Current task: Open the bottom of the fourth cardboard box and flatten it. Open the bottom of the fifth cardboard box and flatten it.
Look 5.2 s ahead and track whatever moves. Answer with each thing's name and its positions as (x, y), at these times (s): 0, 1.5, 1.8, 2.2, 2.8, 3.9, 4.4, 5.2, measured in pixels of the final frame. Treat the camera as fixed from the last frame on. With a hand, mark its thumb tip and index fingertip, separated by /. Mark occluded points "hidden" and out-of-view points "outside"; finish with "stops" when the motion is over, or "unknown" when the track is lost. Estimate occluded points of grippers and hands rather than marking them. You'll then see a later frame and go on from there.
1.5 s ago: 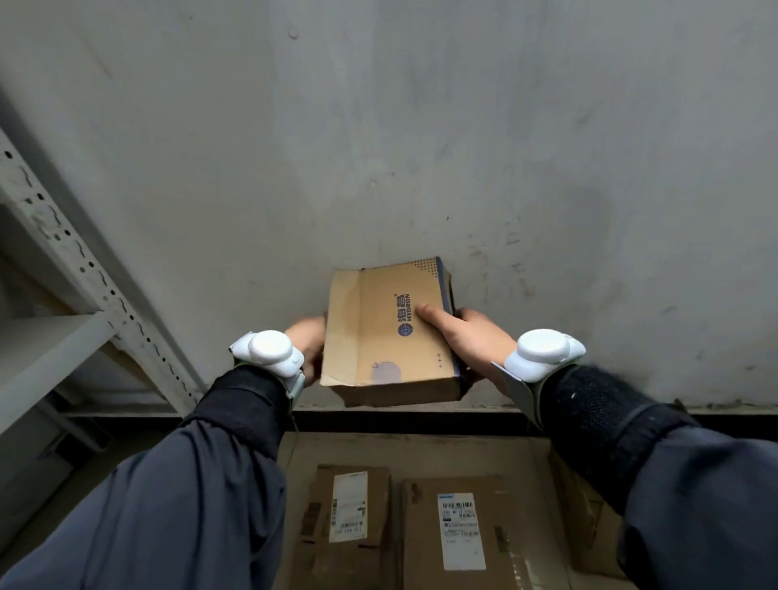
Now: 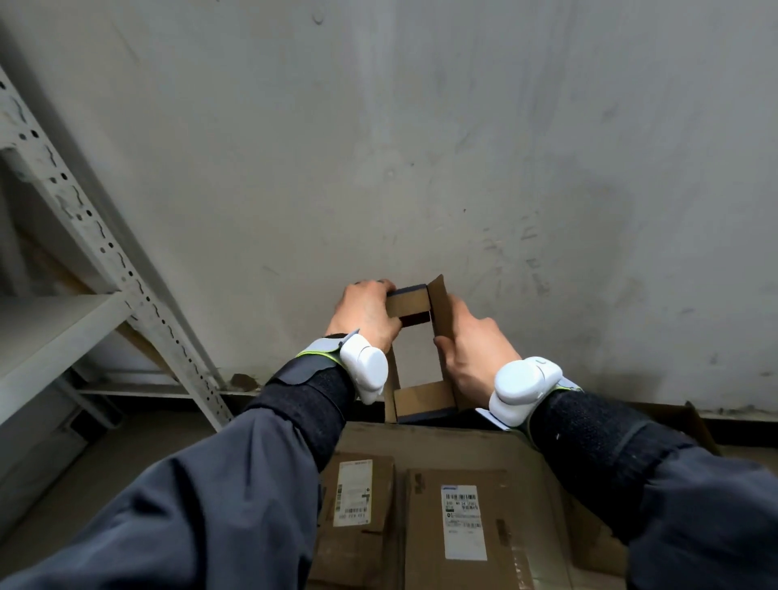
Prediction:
small cardboard box with blue stripe: (417, 350) (427, 352) (435, 359) (438, 361) (437, 393) (447, 508) (452, 518) (451, 511)
left hand: (392, 312)/(397, 293) (403, 300)/(395, 309) (390, 295)/(372, 322) (418, 322)/(379, 307) (404, 358)/(398, 353) (452, 528)/(431, 488) (442, 530)/(421, 496) (361, 505)/(309, 511)
right hand: (445, 335)/(443, 294) (428, 334)/(485, 296) (444, 330)/(481, 306) (459, 347)/(481, 317) (462, 379)/(472, 359) (460, 529)/(465, 490) (475, 511)/(496, 493) (373, 520)/(384, 506)

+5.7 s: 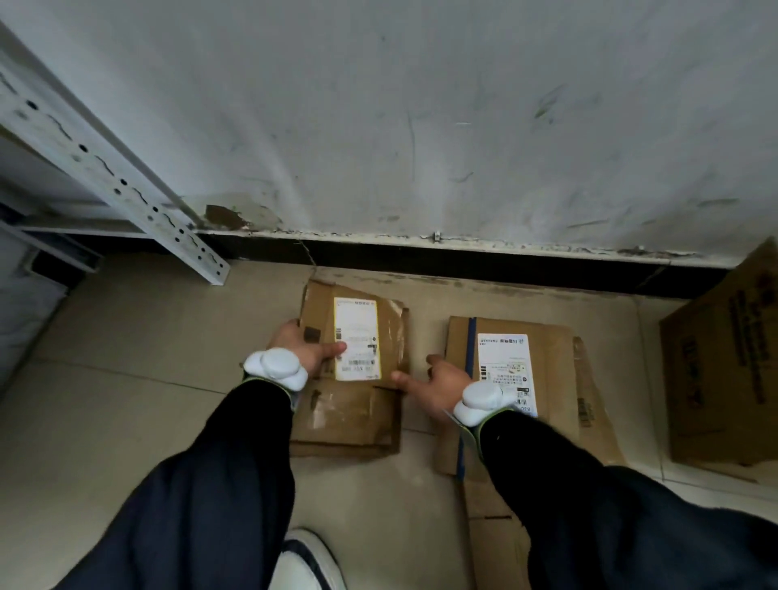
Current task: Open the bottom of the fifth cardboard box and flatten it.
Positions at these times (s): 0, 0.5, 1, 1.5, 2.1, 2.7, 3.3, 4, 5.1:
flattened cardboard with yellow-edged label: (350, 369) (481, 333) (507, 400) (514, 399) (515, 376) (507, 345) (506, 335) (546, 336) (546, 336)
flattened cardboard with 0626 sticker: (511, 499) (511, 499) (511, 499) (550, 510) (527, 473) (514, 436) (519, 436) (548, 464) (548, 464)
large cardboard box with black print: (729, 371) (729, 371) (729, 371) (729, 371) (729, 371) (729, 371) (729, 371) outside outside
left hand: (345, 348)/(327, 336) (463, 314)/(419, 305) (499, 386)/(455, 371) (499, 384)/(458, 377) (497, 359)/(459, 358) (467, 358)/(429, 345) (468, 343)/(424, 325) outside/(722, 289) outside
right hand: (393, 371)/(429, 359) (517, 326)/(540, 316) (530, 404)/(566, 398) (532, 396)/(567, 393) (542, 378)/(586, 379) (530, 373)/(558, 375) (538, 368)/(557, 360) outside unknown

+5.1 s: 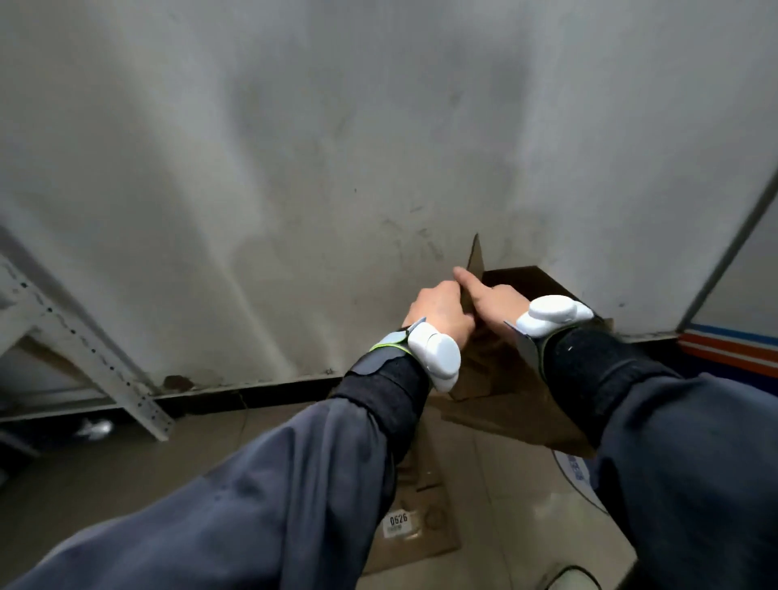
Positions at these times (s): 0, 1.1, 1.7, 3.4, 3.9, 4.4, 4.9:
large cardboard box with black print: (523, 353) (474, 357) (423, 356) (468, 445) (501, 457) (495, 455) (488, 437)
left hand: (464, 316)/(455, 300) (402, 350)/(425, 364) (439, 345)/(370, 348) (454, 447)/(417, 414) (466, 456)/(433, 406) (503, 454)/(444, 401) (441, 422)/(424, 380)
right hand: (457, 269)/(473, 310) (486, 318)/(482, 307) (484, 337)/(505, 319) unknown

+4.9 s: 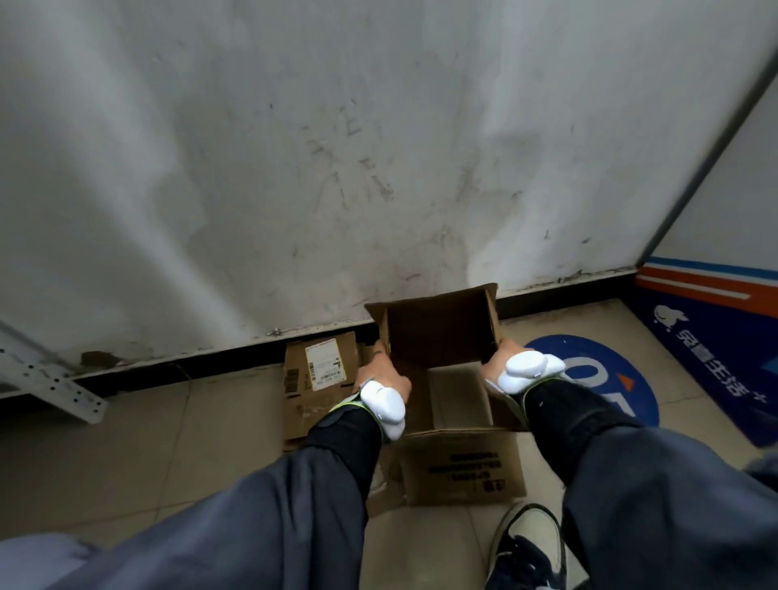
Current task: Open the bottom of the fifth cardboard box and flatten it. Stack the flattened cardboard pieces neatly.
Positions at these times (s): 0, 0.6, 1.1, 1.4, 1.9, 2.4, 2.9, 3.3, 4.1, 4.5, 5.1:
flattened cardboard with yellow-edged label: (321, 383) (321, 383) (321, 383) (321, 383) (321, 383) (321, 383) (321, 383) (321, 383) (321, 383) (321, 383) (329, 354)
flattened cardboard with 0626 sticker: (379, 480) (379, 480) (379, 480) (379, 480) (379, 480) (379, 480) (379, 480) (379, 480) (379, 480) (379, 480) (355, 452)
large cardboard box with black print: (446, 389) (442, 331) (431, 346) (434, 374) (453, 375) (437, 328) (430, 273) (481, 368) (483, 398) (478, 393) (478, 388)
left hand: (393, 381)/(375, 336) (367, 337)/(367, 294) (355, 346)/(367, 312) (409, 357)/(414, 307) (484, 396)/(479, 317) (411, 313)/(418, 274) (367, 216)/(347, 202) (438, 331)/(423, 317) (440, 421)/(437, 390) (424, 379)/(423, 372) (330, 388)/(294, 416)
right hand: (481, 365)/(497, 355) (500, 311)/(508, 305) (523, 289)/(521, 287) (484, 305)/(492, 282) (482, 293)/(484, 271) (409, 278)/(425, 250) (416, 274)/(467, 250) (443, 355)/(465, 320) (454, 436)/(442, 389) (434, 420)/(432, 391) (352, 390)/(386, 387)

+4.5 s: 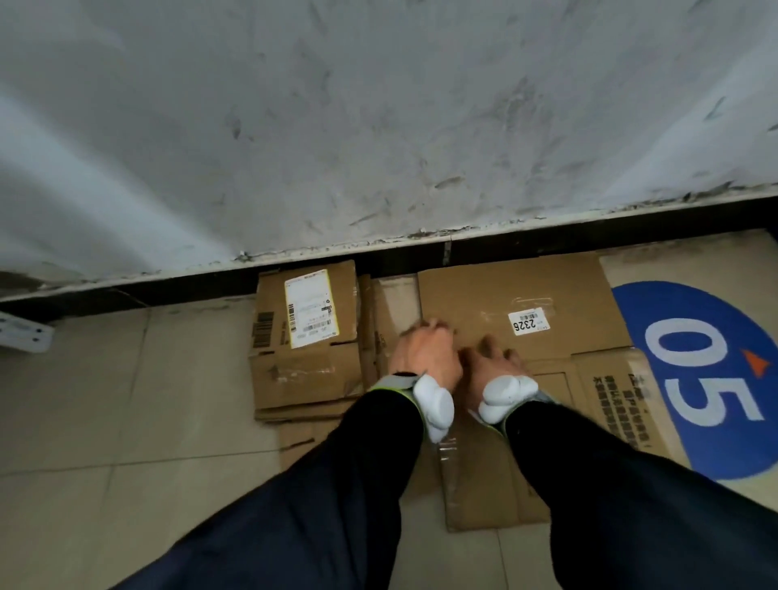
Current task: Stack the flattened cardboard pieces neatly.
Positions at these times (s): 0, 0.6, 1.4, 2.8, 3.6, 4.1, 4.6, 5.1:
flattened cardboard with yellow-edged label: (308, 338) (324, 348) (330, 337) (324, 380) (481, 329) (495, 321) (487, 321) (488, 329)
flattened cardboard with 0626 sticker: (322, 432) (345, 428) (355, 442) (384, 347) (520, 429) (523, 412) (516, 414) (523, 420)
large cardboard box with black print: (535, 377) (640, 366) stops
left hand: (452, 343)/(451, 330) (320, 340)/(276, 366) (320, 330)/(299, 339) (299, 368)/(278, 337) (467, 342)/(449, 351) (482, 335)/(428, 335) (474, 330)/(421, 326) (492, 343)/(450, 361)
right hand: (461, 397)/(461, 352) (347, 350)/(397, 341) (357, 341)/(399, 316) (388, 340)/(378, 324) (522, 367)/(552, 373) (535, 357)/(573, 339) (532, 353)/(556, 331) (515, 363)/(557, 339)

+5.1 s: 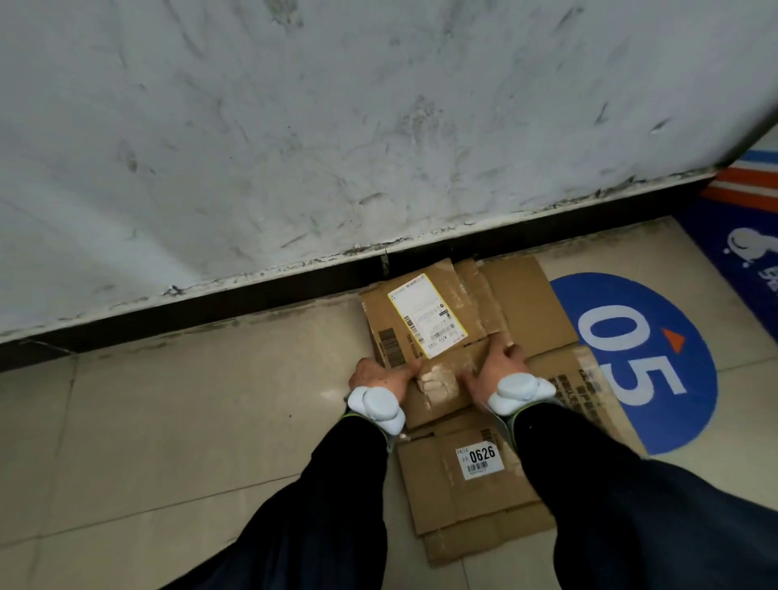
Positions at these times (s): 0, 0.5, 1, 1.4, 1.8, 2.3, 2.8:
flattened cardboard with yellow-edged label: (428, 338) (433, 341) (434, 340) (450, 338) (550, 312) (617, 286) (626, 266)
flattened cardboard with 0626 sticker: (468, 426) (467, 439) (467, 439) (478, 439) (616, 385) (684, 358) (669, 341)
large cardboard box with black print: (547, 365) (547, 365) (547, 365) (594, 378) (712, 343) outside outside
left hand: (432, 353)/(397, 374) (437, 359)/(404, 361) (421, 358)/(401, 361) (438, 365)/(419, 376) (545, 339)/(517, 359) (607, 317)/(571, 321) (598, 286)/(559, 300)
right hand: (457, 370)/(495, 340) (464, 373)/(469, 322) (443, 388)/(460, 334) (462, 382)/(475, 332) (542, 358)/(549, 333) (606, 334)/(611, 309) (610, 312)/(632, 290)

